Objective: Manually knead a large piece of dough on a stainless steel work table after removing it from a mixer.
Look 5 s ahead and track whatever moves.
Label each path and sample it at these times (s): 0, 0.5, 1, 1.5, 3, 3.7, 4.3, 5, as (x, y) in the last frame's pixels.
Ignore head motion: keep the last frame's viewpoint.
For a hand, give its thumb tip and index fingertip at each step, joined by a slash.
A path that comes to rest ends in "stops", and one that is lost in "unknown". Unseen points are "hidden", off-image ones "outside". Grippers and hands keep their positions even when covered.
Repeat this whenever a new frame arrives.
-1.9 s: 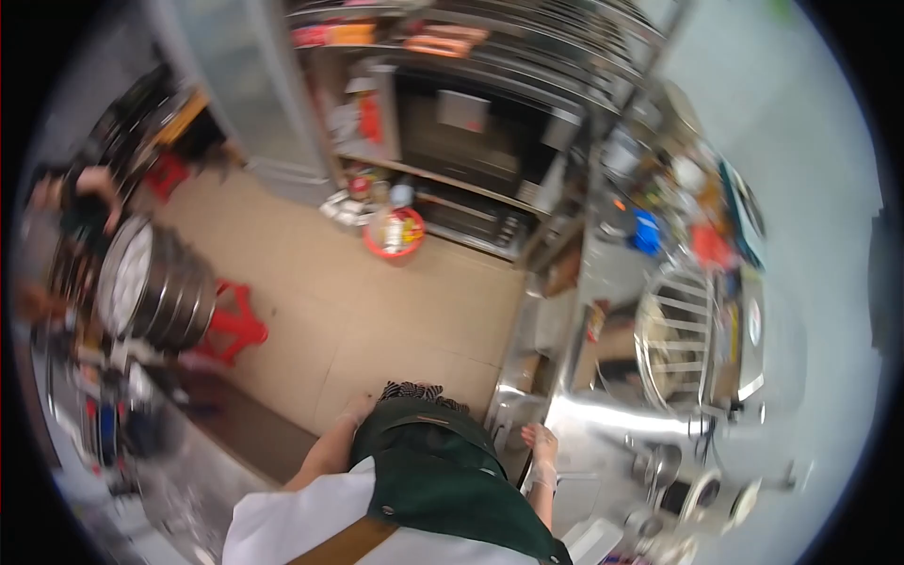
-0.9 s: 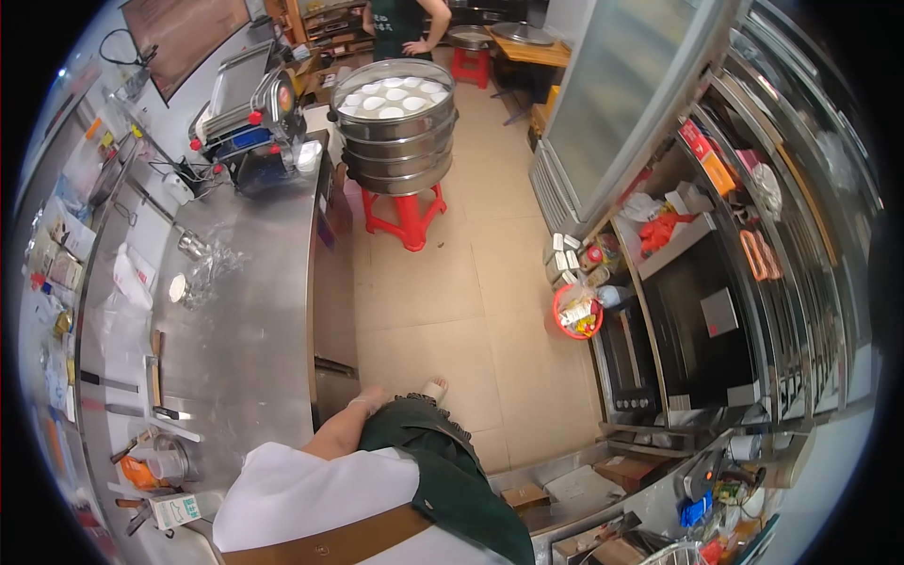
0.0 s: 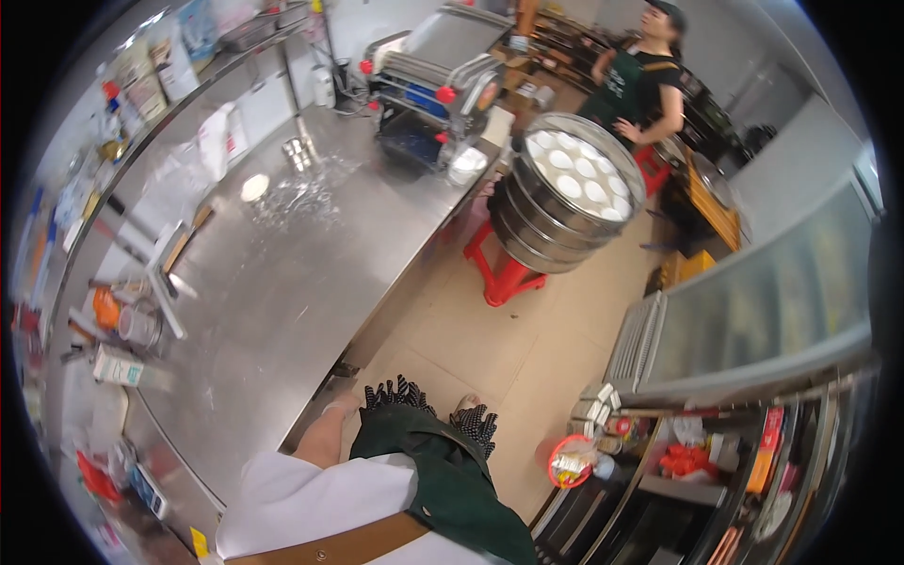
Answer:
red adjustment knob: (366, 66) (366, 66) (366, 66) (366, 66) (366, 66) (357, 86) (360, 81) (360, 79)
left hand: (358, 397)/(352, 400) (406, 402)/(405, 406) (381, 455)/(380, 458) (369, 373)/(367, 373) (357, 109)/(330, 105) (351, 86)/(358, 98) (359, 85)/(351, 94) (352, 81)/(354, 93)
right hand: (506, 484)/(497, 487) (563, 437)/(557, 442) (551, 375)/(548, 380) (529, 365)/(527, 371) (462, 68)/(473, 73) (448, 70)/(456, 74) stops

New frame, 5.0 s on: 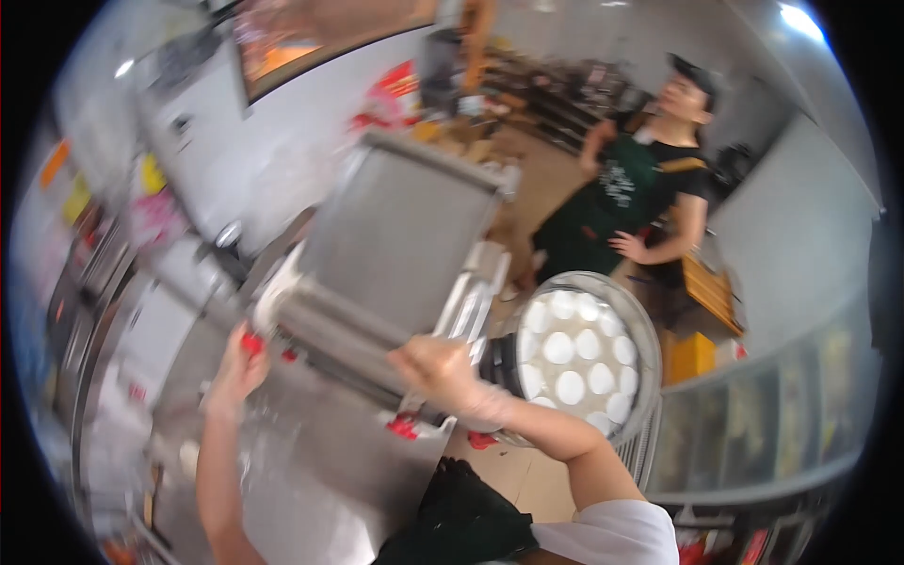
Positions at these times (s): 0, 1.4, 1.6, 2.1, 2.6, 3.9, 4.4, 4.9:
left hand: (245, 318)/(255, 347) (268, 328)/(254, 335) (274, 335)/(250, 334) (264, 322)/(254, 338) (256, 313)/(269, 339) (255, 312)/(271, 336) (263, 324)/(265, 340) (271, 346)/(253, 341)
right hand: (395, 352)/(413, 362) (413, 345)/(419, 353) stops

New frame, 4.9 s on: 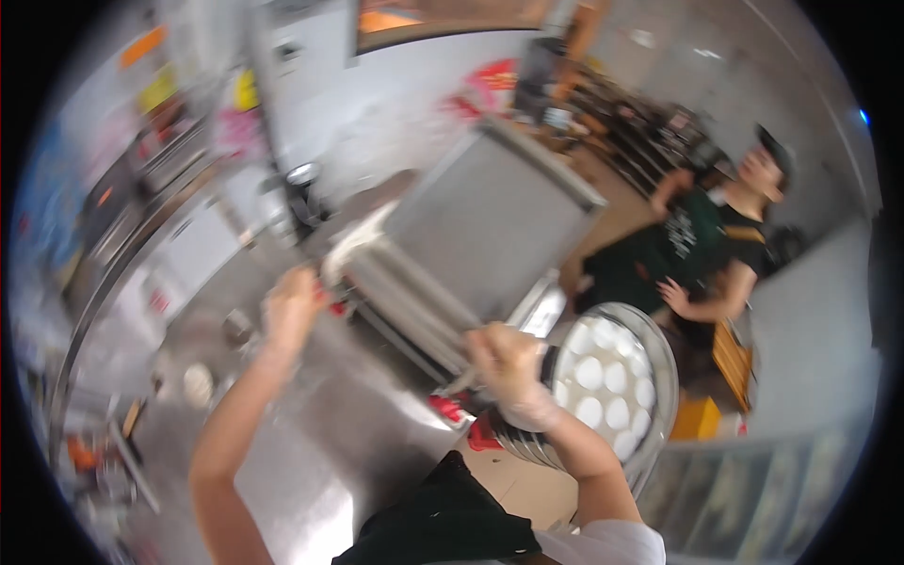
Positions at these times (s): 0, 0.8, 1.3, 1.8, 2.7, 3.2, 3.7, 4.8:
left hand: (324, 294)/(308, 284) (324, 296)/(307, 268) (329, 299)/(302, 291) (458, 414)/(439, 392) (455, 400)/(440, 402) (451, 407)/(423, 395) (439, 388)/(445, 414) (452, 410)/(433, 393)

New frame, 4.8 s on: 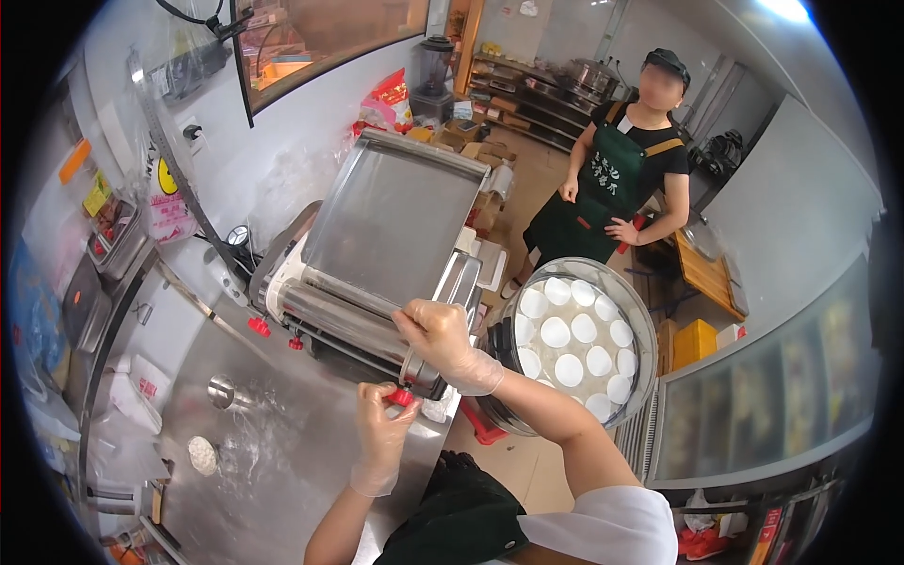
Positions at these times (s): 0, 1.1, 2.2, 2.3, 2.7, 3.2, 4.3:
red adjustment knob: (400, 397) (402, 399) (421, 401) (424, 403) (398, 395) stops
left hand: (416, 400)/(393, 390) (395, 395)/(406, 398) (422, 398)/(425, 406) (431, 408)/(444, 419) (435, 407)/(413, 394) (433, 408)/(406, 392) (419, 434)/(415, 437)
right hand: (397, 315)/(411, 325) (398, 314)/(412, 323) (420, 313)/(425, 323) (422, 313)/(426, 323) (433, 311)/(435, 323) (439, 310)/(442, 324) (438, 298)/(437, 310)

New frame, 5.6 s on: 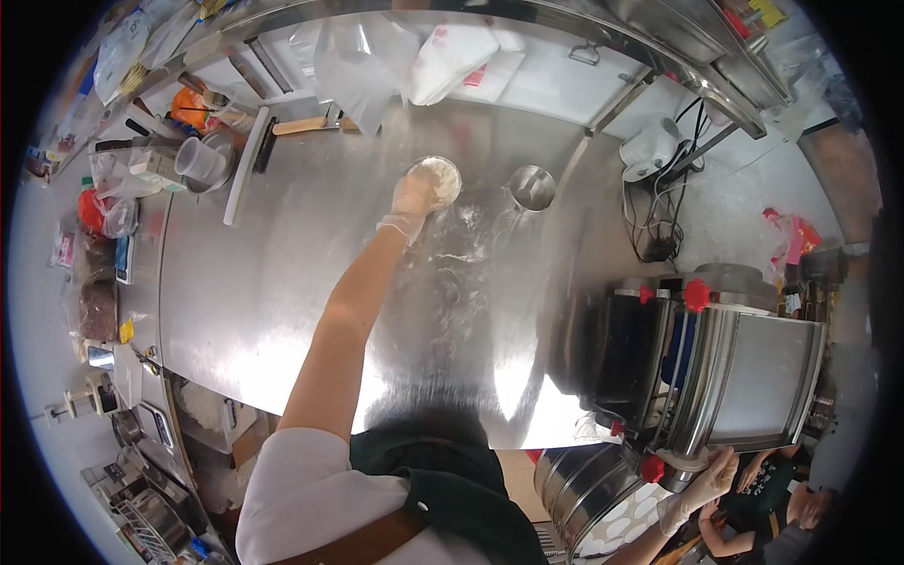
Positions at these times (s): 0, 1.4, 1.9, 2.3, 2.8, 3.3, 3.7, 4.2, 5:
left hand: (433, 192)/(433, 185) (357, 328)/(355, 298) (391, 333)/(386, 299) (424, 344)/(407, 311) (373, 265)/(359, 235) (400, 257)/(395, 221) (395, 236)/(380, 203) (320, 247)/(360, 228) (376, 328)/(426, 305)
right hand: (729, 450)/(716, 454) (734, 441)/(724, 443) (732, 439)/(721, 445) (733, 437)/(721, 443) (734, 437)/(723, 442) (733, 440)/(722, 446) (733, 441)/(721, 448) (721, 434)/(714, 425) (431, 322)/(422, 303)

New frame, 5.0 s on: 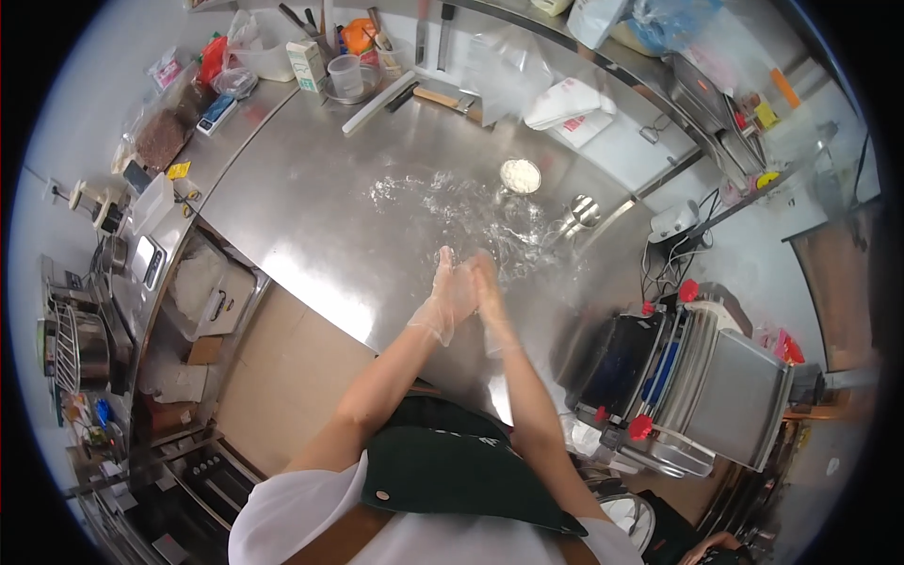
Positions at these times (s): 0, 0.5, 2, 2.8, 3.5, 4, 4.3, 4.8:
left hand: (441, 247)/(482, 254) (481, 286)/(488, 290) (323, 450)/(328, 455) (296, 434)/(304, 436) (264, 414)/(268, 418) (270, 281)/(262, 273) (268, 270)/(270, 273) (239, 374)/(240, 376)
right hand: (480, 268)/(474, 257) (483, 280)/(474, 285) (508, 377)/(515, 361) (381, 345)/(382, 309) (307, 251)/(303, 236) (310, 257)/(306, 247) (306, 258)/(303, 248) (309, 248)/(314, 240)

